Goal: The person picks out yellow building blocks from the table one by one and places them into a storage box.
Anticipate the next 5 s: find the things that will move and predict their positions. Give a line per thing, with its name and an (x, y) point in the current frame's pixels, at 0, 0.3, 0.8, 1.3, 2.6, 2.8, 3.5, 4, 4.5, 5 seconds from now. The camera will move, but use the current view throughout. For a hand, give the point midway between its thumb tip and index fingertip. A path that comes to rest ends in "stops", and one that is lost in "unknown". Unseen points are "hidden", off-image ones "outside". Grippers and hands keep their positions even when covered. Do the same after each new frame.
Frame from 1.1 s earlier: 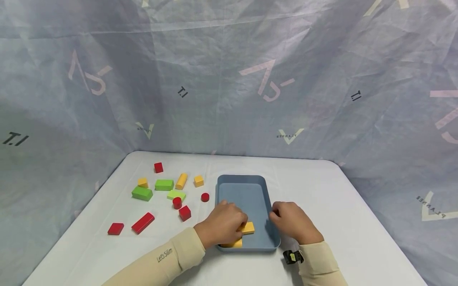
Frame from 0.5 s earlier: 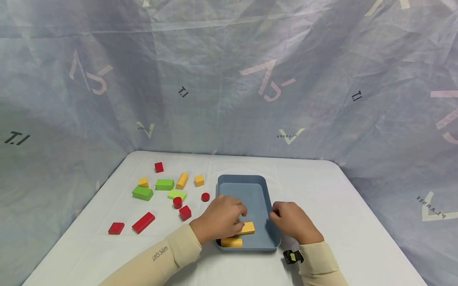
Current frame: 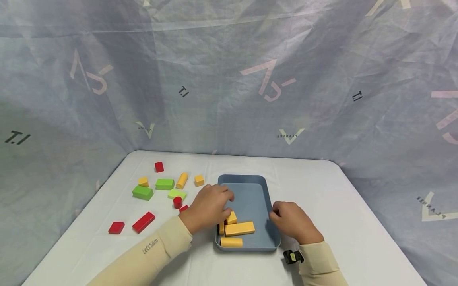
left hand: (232, 206) (222, 197) (208, 191) (201, 188) (189, 177) (188, 177) (186, 179) (187, 179) (189, 177) (196, 176)

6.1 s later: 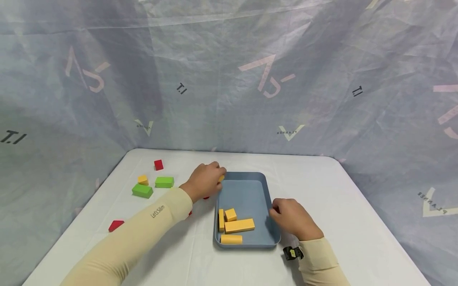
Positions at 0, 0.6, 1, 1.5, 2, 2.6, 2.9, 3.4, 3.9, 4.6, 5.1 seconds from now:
yellow cylinder block: (221, 179) (231, 185) (234, 189) (238, 194) (241, 198) (243, 202) (243, 202) (244, 204) (244, 206) (243, 204) (239, 196)
left hand: (223, 179) (232, 185) (236, 190) (240, 195) (241, 199) (244, 203) (244, 203) (244, 205) (245, 206) (244, 203) (241, 191)

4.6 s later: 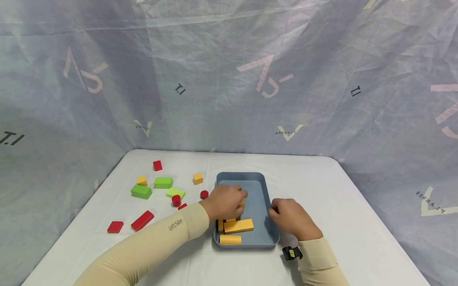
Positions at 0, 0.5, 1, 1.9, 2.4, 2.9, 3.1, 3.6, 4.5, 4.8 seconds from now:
yellow cylinder block: (242, 204) (238, 196) (226, 183) stops
left hand: (243, 203) (239, 191) (226, 180) (209, 173) (207, 172) (207, 176) (206, 178) (205, 183) stops

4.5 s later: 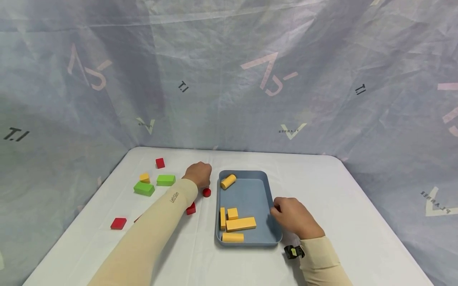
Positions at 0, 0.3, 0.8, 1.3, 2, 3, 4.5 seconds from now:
left hand: (207, 182) (207, 182) (207, 179) (214, 176) (226, 177) (242, 190) (249, 207)

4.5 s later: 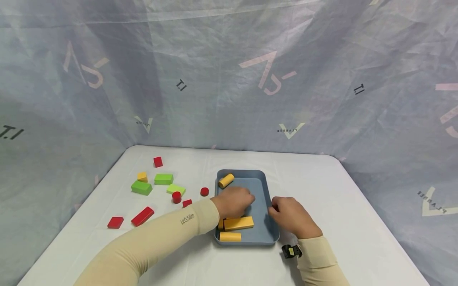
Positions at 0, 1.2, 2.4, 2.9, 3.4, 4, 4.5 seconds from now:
left hand: (247, 206) (236, 194) (189, 176) (169, 172) (156, 175) (150, 177) (148, 177)

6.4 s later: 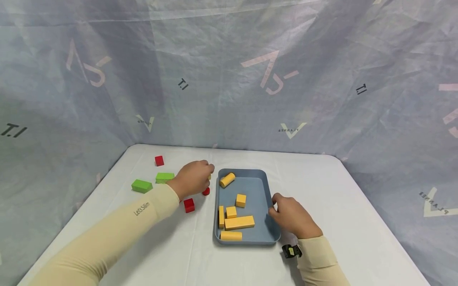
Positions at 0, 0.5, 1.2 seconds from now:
small yellow wedge block: (210, 176) (224, 185) hidden
left hand: (210, 178) (224, 185) (230, 197)

